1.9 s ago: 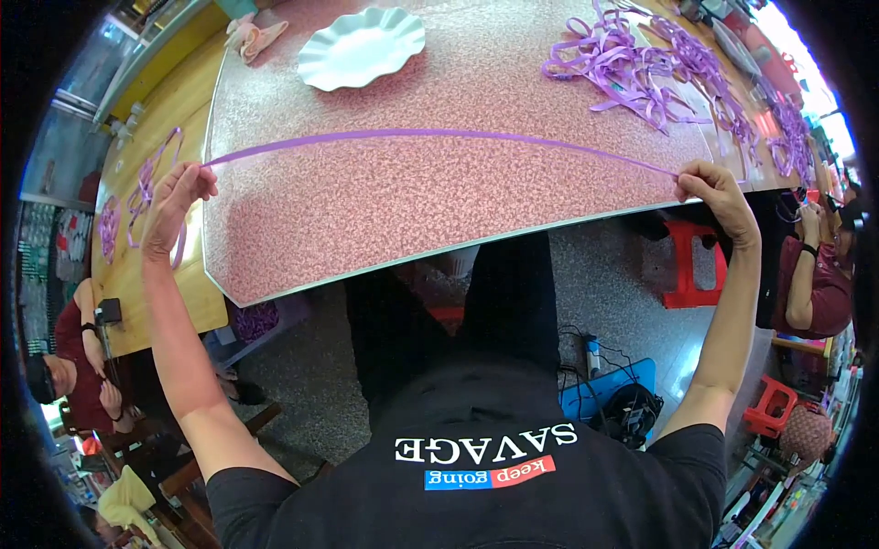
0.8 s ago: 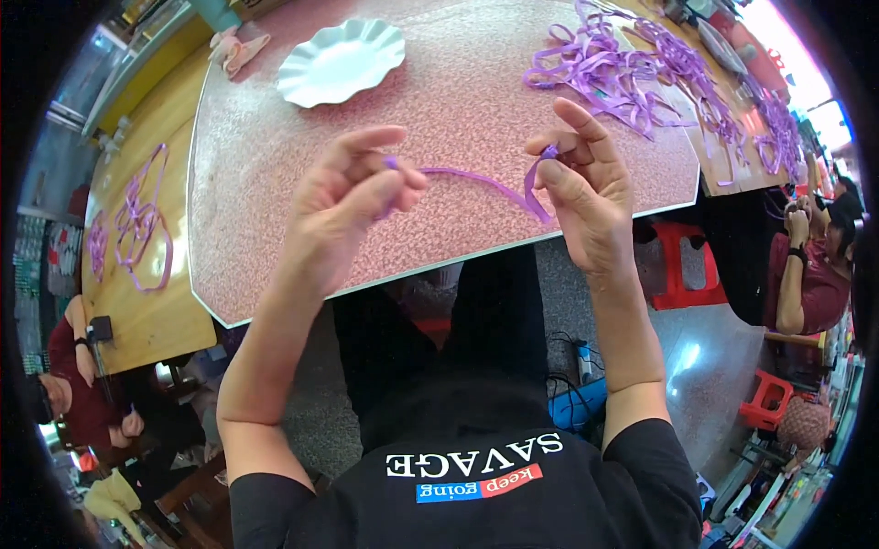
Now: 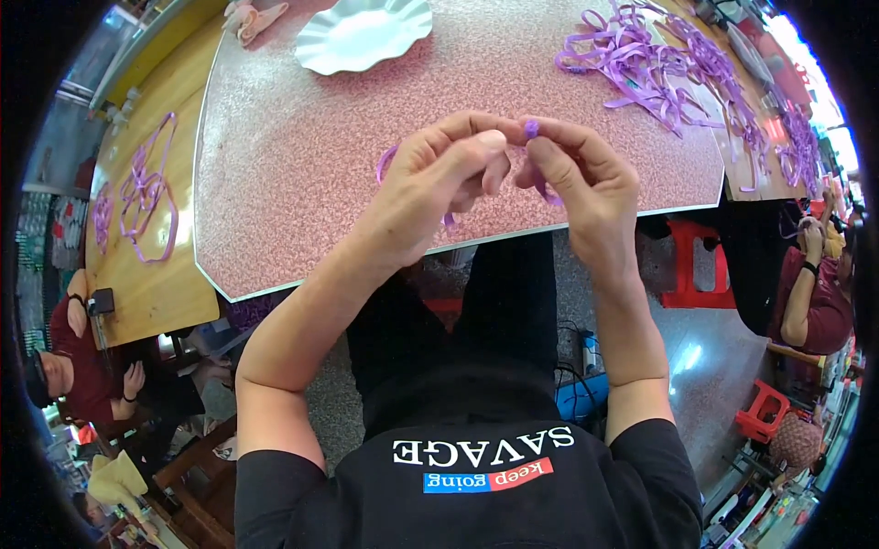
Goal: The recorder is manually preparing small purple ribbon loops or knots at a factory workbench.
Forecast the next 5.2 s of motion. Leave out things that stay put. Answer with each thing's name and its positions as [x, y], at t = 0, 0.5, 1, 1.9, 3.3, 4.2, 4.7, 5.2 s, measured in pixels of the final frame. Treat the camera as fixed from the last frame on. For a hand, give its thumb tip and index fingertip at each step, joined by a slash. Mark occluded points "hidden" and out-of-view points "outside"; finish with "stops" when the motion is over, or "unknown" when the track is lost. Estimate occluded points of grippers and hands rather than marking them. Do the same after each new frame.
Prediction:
purple ribbon: [532, 132] [479, 143] [487, 142] [487, 78] [477, 200] stops
left hand: [495, 138]/[519, 132] [235, 111]/[207, 90] [635, 203]/[650, 174] [359, 75]/[384, 60] [445, 170]/[466, 165] [461, 182]/[472, 177] [469, 186]/[482, 183] [464, 178]/[473, 178]
right hand: [543, 147]/[534, 115] [704, 134]/[697, 111] [689, 163]/[694, 133] [747, 168]/[736, 146] [492, 168]/[474, 144] [488, 181]/[474, 157] [495, 177]/[490, 163] [489, 182]/[499, 166]

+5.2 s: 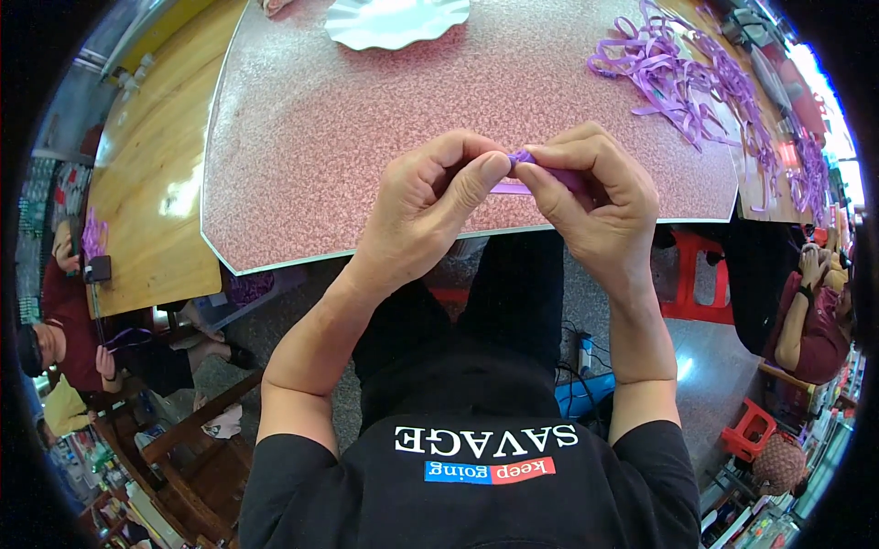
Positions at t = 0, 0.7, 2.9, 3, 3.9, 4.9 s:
purple ribbon: [516, 187] [527, 191] [539, 189] [539, 189] [545, 179] [544, 177]
left hand: [501, 165]/[507, 167] [493, 156]/[516, 158] [530, 204]/[524, 192] [531, 204]/[524, 192] [537, 182]/[532, 171] [536, 183]/[525, 174]
right hand: [525, 172]/[536, 158] [561, 162]/[545, 146] [553, 201]/[549, 193] [551, 202]/[548, 194] [549, 195]/[551, 167] [547, 192]/[551, 173]

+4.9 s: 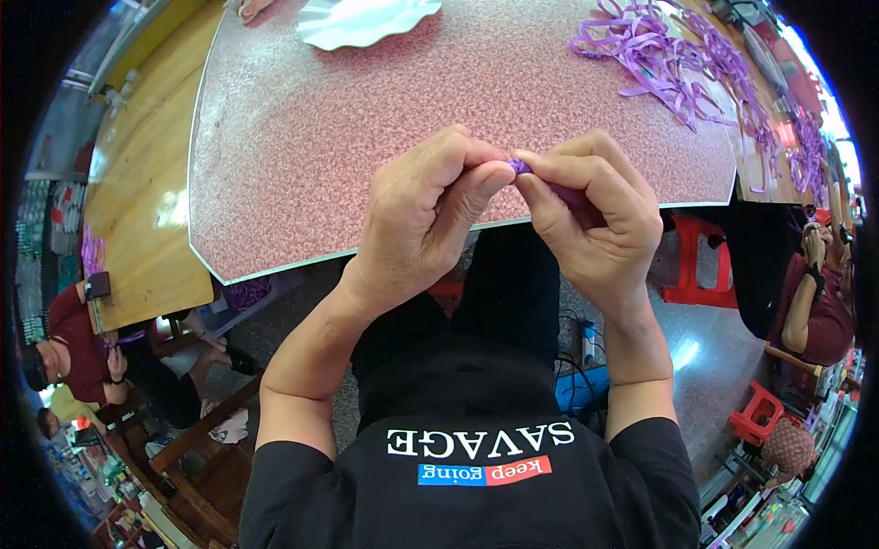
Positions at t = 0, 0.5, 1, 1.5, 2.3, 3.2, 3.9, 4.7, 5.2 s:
purple ribbon: [519, 167] [507, 164] [507, 165] [496, 180] [490, 175] [472, 177] [489, 168] [498, 169] [502, 178]
left hand: [510, 174]/[500, 166] [499, 166]/[492, 163] [493, 169]/[496, 169] [503, 159]/[495, 162] [480, 144]/[487, 153] [467, 135]/[476, 141] [477, 171]/[475, 163] [484, 167]/[481, 175] [489, 163]/[487, 170]
right hand: [524, 182]/[526, 163] [505, 181]/[512, 157] [499, 182]/[513, 162] [502, 173]/[514, 155] [509, 161]/[502, 141] [487, 146]/[478, 125] [499, 180]/[495, 153] [499, 174]/[507, 163] [511, 170]/[496, 151]

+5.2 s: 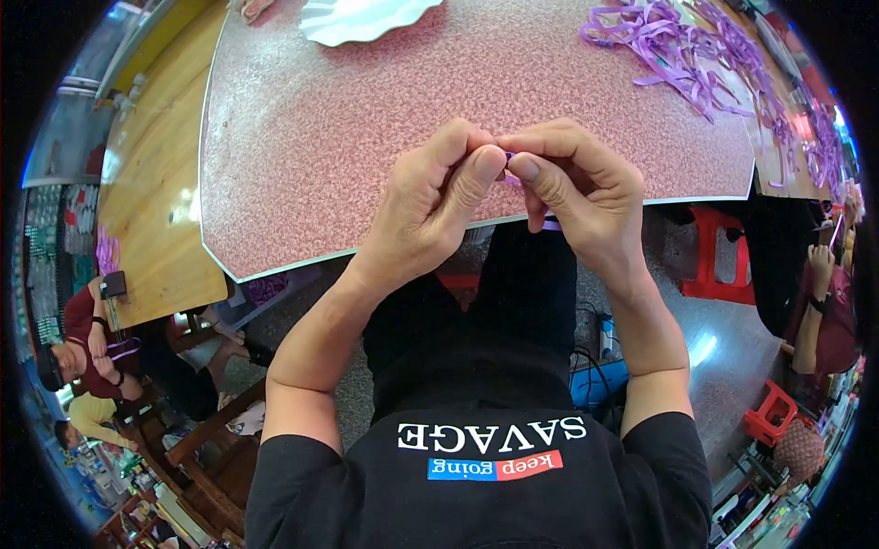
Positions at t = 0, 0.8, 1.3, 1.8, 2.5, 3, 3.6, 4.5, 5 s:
purple ribbon: [511, 173] [516, 172] [522, 166] [538, 159] [520, 146] [491, 162] [505, 166] [358, 173] [127, 197]
left hand: [497, 158]/[496, 165] [501, 177]/[505, 163] [515, 177]/[508, 165] [523, 173]/[519, 168] [495, 156]/[500, 150] [493, 178]/[488, 149] [511, 180]/[503, 162] [246, 118]/[254, 102] [117, 166]/[101, 155]
right hand: [521, 165]/[505, 145] [524, 184]/[516, 155] [531, 176]/[535, 160] [534, 177]/[539, 159] [522, 168]/[523, 141] [511, 181]/[512, 151] [520, 179]/[516, 158] [607, 98]/[598, 77] [604, 44]/[611, 40]

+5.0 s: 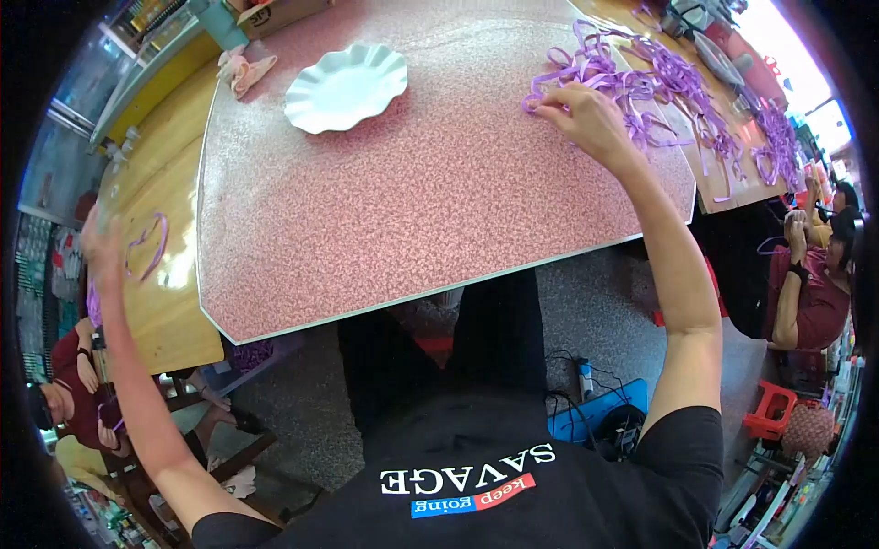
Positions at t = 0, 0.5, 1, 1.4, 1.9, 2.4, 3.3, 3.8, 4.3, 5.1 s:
purple ribbon: [536, 106] [517, 145] [535, 136] [491, 155] [555, 149] [562, 154] [571, 162] [556, 167] [545, 169] [547, 167]
left hand: [114, 217]/[99, 202] [439, 200]/[447, 148] [357, 186]/[374, 191] [436, 183]/[433, 173] [459, 171]/[442, 182] [449, 167]/[452, 207] [445, 218]/[439, 209] [445, 212]/[439, 209] [426, 182]/[436, 184] [441, 198]/[436, 190]
right hand: [549, 111]/[556, 106] [458, 201]/[461, 194] [611, 131]/[605, 129] [508, 155]/[505, 139] [469, 180]/[465, 171] [467, 190]/[462, 177] [479, 174]/[472, 170] [457, 189]/[456, 205] [455, 187]/[456, 176] [460, 197]/[465, 190]

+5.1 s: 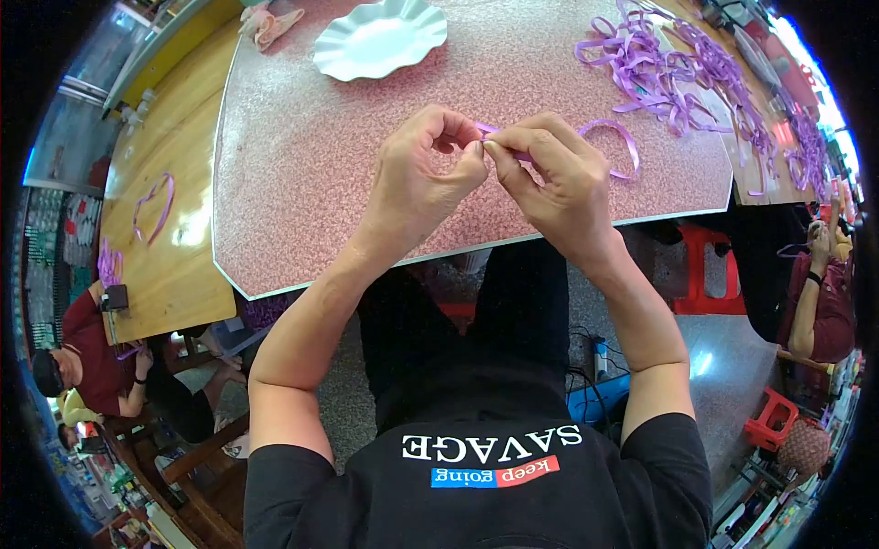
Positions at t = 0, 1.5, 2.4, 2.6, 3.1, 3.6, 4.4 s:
left hand: [477, 150]/[472, 141] [475, 131]/[481, 114] [471, 142]/[468, 136] [476, 146]/[470, 141] stops
right hand: [498, 149]/[505, 142] [502, 121]/[491, 135] [494, 146]/[489, 143] [500, 145]/[493, 140] stops

